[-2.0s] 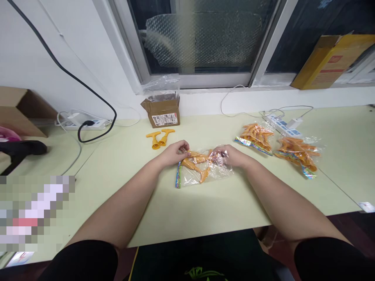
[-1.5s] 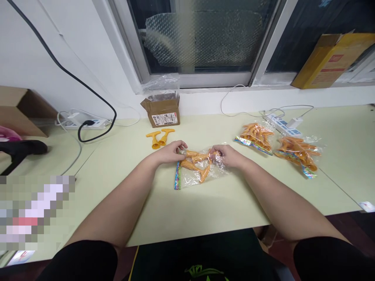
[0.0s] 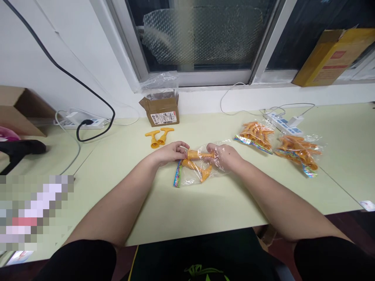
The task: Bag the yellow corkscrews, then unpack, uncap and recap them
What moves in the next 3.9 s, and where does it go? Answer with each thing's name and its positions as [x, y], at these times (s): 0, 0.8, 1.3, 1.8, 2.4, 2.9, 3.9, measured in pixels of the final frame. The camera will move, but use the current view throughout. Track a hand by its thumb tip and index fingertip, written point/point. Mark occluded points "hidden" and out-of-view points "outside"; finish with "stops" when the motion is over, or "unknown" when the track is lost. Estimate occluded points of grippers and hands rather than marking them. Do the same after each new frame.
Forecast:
clear plastic bag with colorful header: [198, 165] [192, 159] [190, 142] [200, 138] [199, 145] [202, 149] [204, 142]
left hand: [188, 158]/[189, 150] [192, 146]/[191, 145] [182, 137]/[180, 134] [195, 143]/[195, 135] [199, 159]/[195, 151] [194, 156]/[193, 144] [196, 146]/[192, 146]
right hand: [206, 160]/[209, 154] [205, 156]/[209, 158] [228, 131]/[233, 137] [204, 147]/[207, 142] [207, 145]/[208, 142] [210, 142]/[212, 140] [206, 153]/[206, 142]

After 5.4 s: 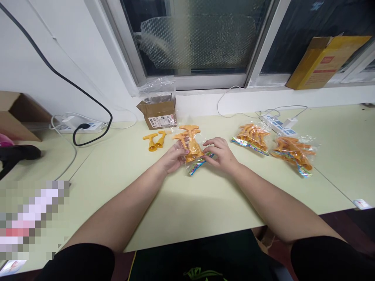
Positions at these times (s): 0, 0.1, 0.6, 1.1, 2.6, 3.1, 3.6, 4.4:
clear plastic bag with colorful header: [190, 146] [190, 146] [188, 145] [192, 145] [206, 155] [203, 155] stops
left hand: [192, 152]/[192, 141] [192, 153]/[193, 140] [192, 150]/[195, 142] [197, 159]/[194, 143] [197, 151]/[198, 137] [205, 159]/[205, 152] [202, 153]/[202, 149] [202, 158]/[198, 142]
right hand: [203, 157]/[203, 154] [204, 156]/[204, 154] [207, 150]/[208, 152] [208, 151]/[211, 140] [221, 136]/[218, 139] [210, 153]/[208, 142] [210, 158]/[209, 149] [210, 152]/[211, 146]

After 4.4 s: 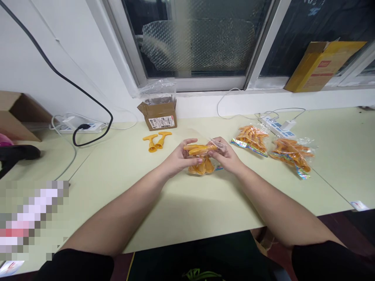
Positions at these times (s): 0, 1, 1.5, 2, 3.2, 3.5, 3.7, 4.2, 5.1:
clear plastic bag with colorful header: [202, 157] [195, 165] [188, 158] [192, 165] [195, 178] [195, 180] [195, 181] [193, 176] [194, 183]
yellow T-handle corkscrew: [162, 139] [162, 139] [187, 146] [207, 151] [200, 146] [202, 148] [202, 145] [201, 145] [194, 156]
left hand: [202, 159]/[198, 143] [194, 168]/[196, 156] [180, 155]/[186, 149] [190, 170]/[194, 158] [190, 160]/[199, 160] [190, 157]/[198, 156] [189, 156]/[196, 154] [183, 152]/[192, 148] [188, 155]/[189, 152]
right hand: [210, 154]/[210, 147] [207, 137]/[204, 143] unknown

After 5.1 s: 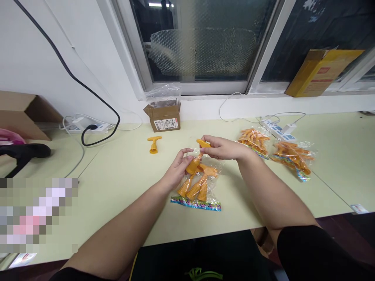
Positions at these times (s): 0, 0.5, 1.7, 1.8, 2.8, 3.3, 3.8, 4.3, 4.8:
clear plastic bag with colorful header: [197, 183] [197, 174] [194, 171] [193, 174] [190, 156] [199, 145] [196, 146] [195, 148] [193, 152]
left hand: [192, 156]/[193, 153] [192, 147]/[198, 144] [200, 143]/[204, 140] [201, 145]/[205, 142] [176, 125]/[182, 125] [184, 133]/[180, 123] [197, 150]/[188, 144] [192, 142]/[190, 145] [191, 140]/[191, 147]
right hand: [199, 151]/[203, 150] [202, 148]/[201, 150] [209, 156]/[209, 154] [210, 159]/[211, 158] [208, 135]/[211, 133] [200, 139]/[200, 133] [205, 131]/[203, 133] [206, 131]/[204, 134] [205, 145]/[202, 135]

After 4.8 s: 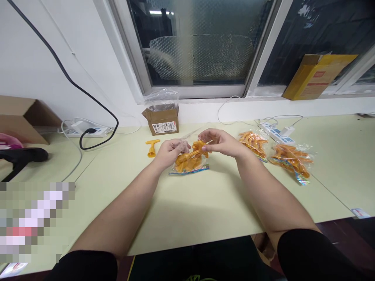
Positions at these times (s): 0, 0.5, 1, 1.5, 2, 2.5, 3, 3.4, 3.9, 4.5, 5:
yellow T-handle corkscrew: [152, 148] [152, 148] [152, 148] [152, 148] [154, 145] [148, 120] [198, 137] [199, 138] [209, 129] [203, 144] [198, 150]
left hand: [189, 143]/[189, 151] [188, 144]/[187, 148] [179, 136]/[183, 139] [178, 133]/[184, 140] [160, 144]/[156, 140] [151, 131]/[143, 124] [189, 148]/[190, 138] [180, 140]/[184, 138] [177, 144]/[184, 139] [181, 141]/[187, 145] [182, 152]/[190, 142]
right hand: [203, 149]/[200, 139] [204, 145]/[209, 142] [204, 141]/[206, 141] [202, 148]/[201, 144] [207, 156]/[206, 158] [205, 142]/[207, 153] [205, 138]/[205, 145] [205, 133]/[207, 142] [216, 125]/[216, 130] [204, 144]/[202, 139] [205, 151]/[198, 149]

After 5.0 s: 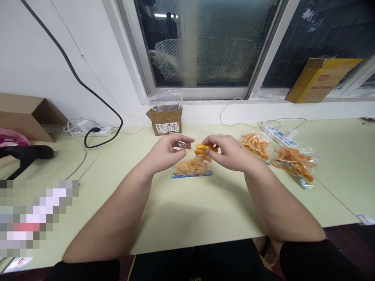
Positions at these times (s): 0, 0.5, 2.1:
clear plastic bag with colorful header: [192, 162] [191, 162] [201, 151]
left hand: [186, 153]/[194, 143] [187, 152]/[194, 142] [182, 137]/[173, 129]
right hand: [208, 151]/[201, 150] [204, 155]/[207, 160] [211, 132]/[212, 136]

